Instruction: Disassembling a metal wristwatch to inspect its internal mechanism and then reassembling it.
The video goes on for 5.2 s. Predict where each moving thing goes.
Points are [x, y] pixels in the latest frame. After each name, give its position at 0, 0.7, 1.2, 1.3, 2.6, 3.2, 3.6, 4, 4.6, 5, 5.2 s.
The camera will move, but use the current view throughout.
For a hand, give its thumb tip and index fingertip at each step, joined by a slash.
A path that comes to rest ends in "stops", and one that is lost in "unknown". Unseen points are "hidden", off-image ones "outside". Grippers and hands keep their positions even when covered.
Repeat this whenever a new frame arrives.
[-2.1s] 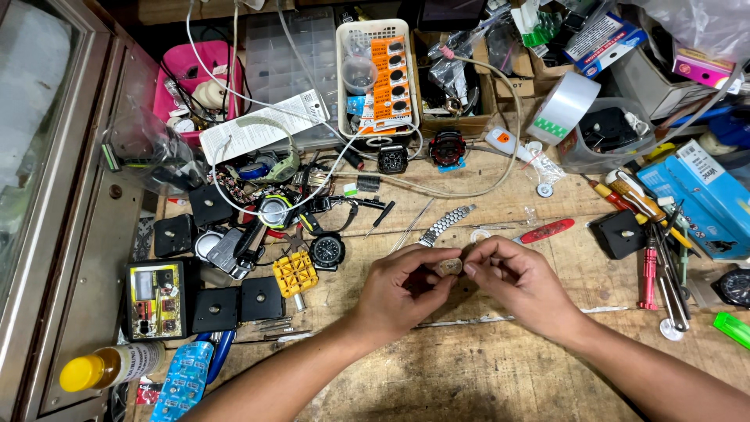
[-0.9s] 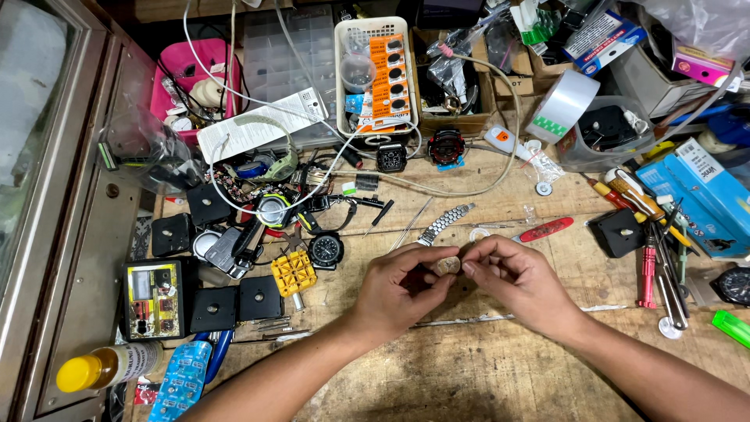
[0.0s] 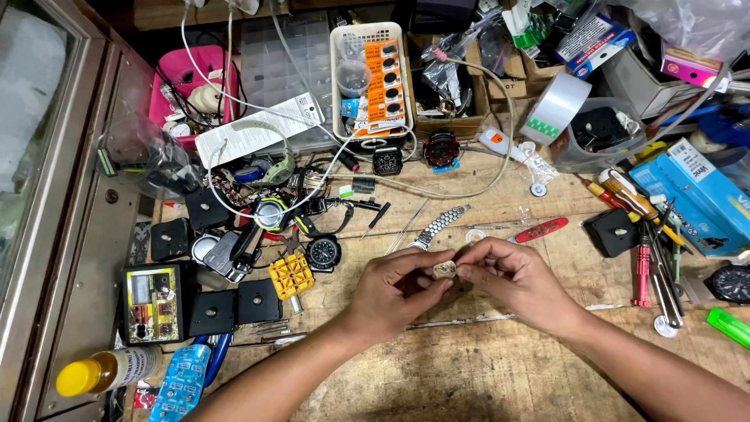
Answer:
left hand: [449, 286]/[454, 254] [448, 274]/[455, 251] [442, 263]/[456, 267] [443, 268]/[456, 264] [444, 292]/[446, 281] [442, 289]/[446, 280] [442, 288]/[446, 278] [440, 291]/[446, 279] [442, 287]/[446, 277] [436, 283]/[443, 272] [432, 282]/[444, 269]
right hand: [465, 274]/[458, 269] [463, 274]/[457, 268] [465, 275]/[464, 261] [465, 277]/[464, 267] [452, 289]/[452, 284] [452, 290]/[454, 284] [452, 289]/[454, 284] [451, 290]/[453, 284] [452, 289]/[453, 280] [454, 285]/[454, 273] [456, 280]/[456, 271]

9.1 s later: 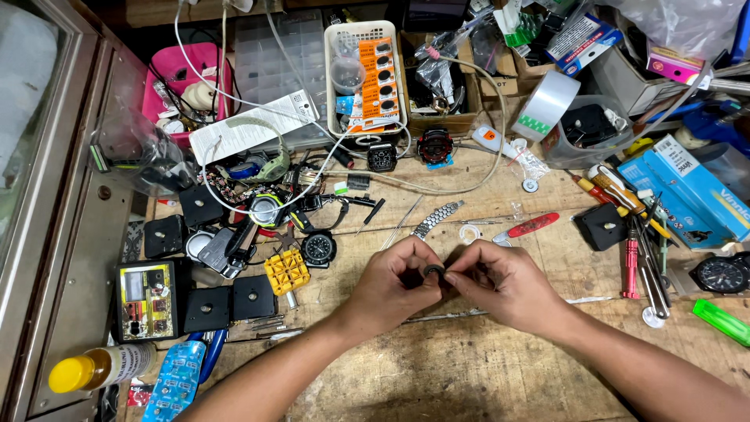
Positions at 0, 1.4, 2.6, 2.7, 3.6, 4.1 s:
small round watch movement with dial: [434, 271] [434, 270] [459, 238] [460, 237] [460, 238] [454, 251]
silver watch case with metal bracelet: [420, 232] [420, 232] [420, 232] [420, 232] [410, 258] [424, 263]
left hand: [439, 282]/[440, 274] [437, 284]/[440, 273] [433, 267]/[410, 229] [430, 272]/[406, 232] [417, 264]/[404, 242] [434, 275]/[421, 249]
right hand: [449, 282]/[449, 274] [465, 282]/[466, 270] [477, 246]/[475, 243] [478, 244]/[476, 241] [478, 244]/[476, 242] [470, 259]/[468, 255]

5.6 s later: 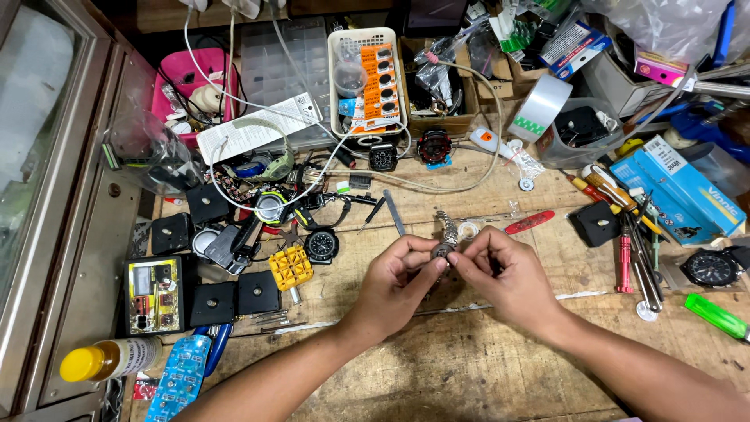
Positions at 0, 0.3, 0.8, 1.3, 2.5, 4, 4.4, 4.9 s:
small round watch movement with dial: [442, 251] [441, 251] [443, 251] [431, 247] [420, 241] [427, 246] stops
silver watch case with metal bracelet: [444, 250] [442, 250] [445, 250] [431, 247] [420, 241] [427, 246] stops
left hand: [442, 266]/[445, 251] [438, 266]/[445, 249] [441, 271]/[448, 249] [429, 250]/[432, 240] [416, 242]/[420, 231] [423, 248]/[427, 230] stops
right hand: [455, 263]/[462, 263] [451, 263]/[445, 246] [453, 264]/[448, 249] [471, 243]/[468, 235] [451, 270]/[454, 262] [458, 262]/[462, 249] stops

